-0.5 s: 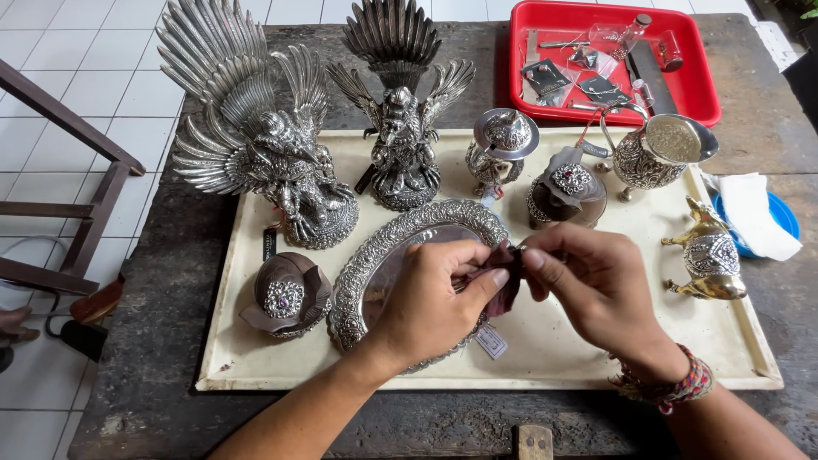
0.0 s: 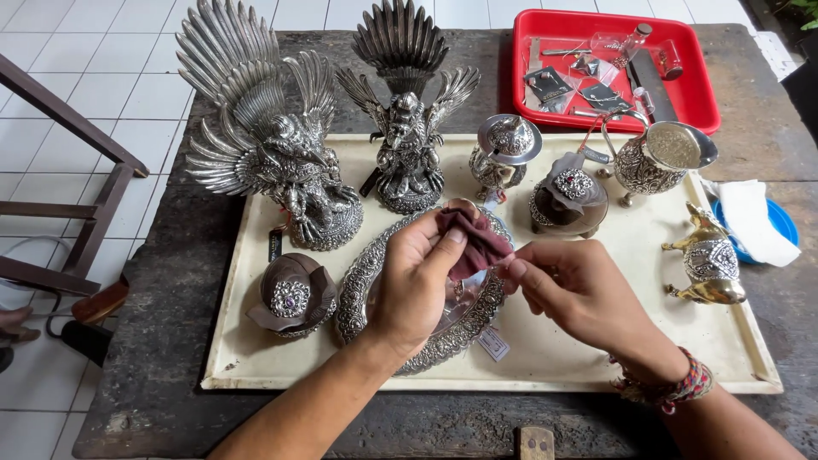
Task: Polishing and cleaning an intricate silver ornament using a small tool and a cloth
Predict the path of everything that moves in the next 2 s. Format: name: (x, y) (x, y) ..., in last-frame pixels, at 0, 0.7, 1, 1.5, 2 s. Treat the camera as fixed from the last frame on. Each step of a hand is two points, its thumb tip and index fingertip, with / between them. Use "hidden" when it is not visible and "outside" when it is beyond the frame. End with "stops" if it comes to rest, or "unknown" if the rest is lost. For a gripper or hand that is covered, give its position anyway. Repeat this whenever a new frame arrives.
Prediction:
maroon polishing cloth: (473, 245) (474, 244) (494, 269) (466, 253) (466, 255)
small silver spoon: (514, 258) (529, 240) (528, 250) (516, 250) (521, 251)
left hand: (460, 231)/(483, 224) (468, 242)/(471, 211) (492, 256)/(484, 254) (479, 258)/(475, 231) (475, 253)/(480, 231)
right hand: (512, 264)/(505, 289) (553, 243)/(554, 275) (557, 249)/(560, 277) (544, 250)/(551, 282) (548, 249)/(555, 280)

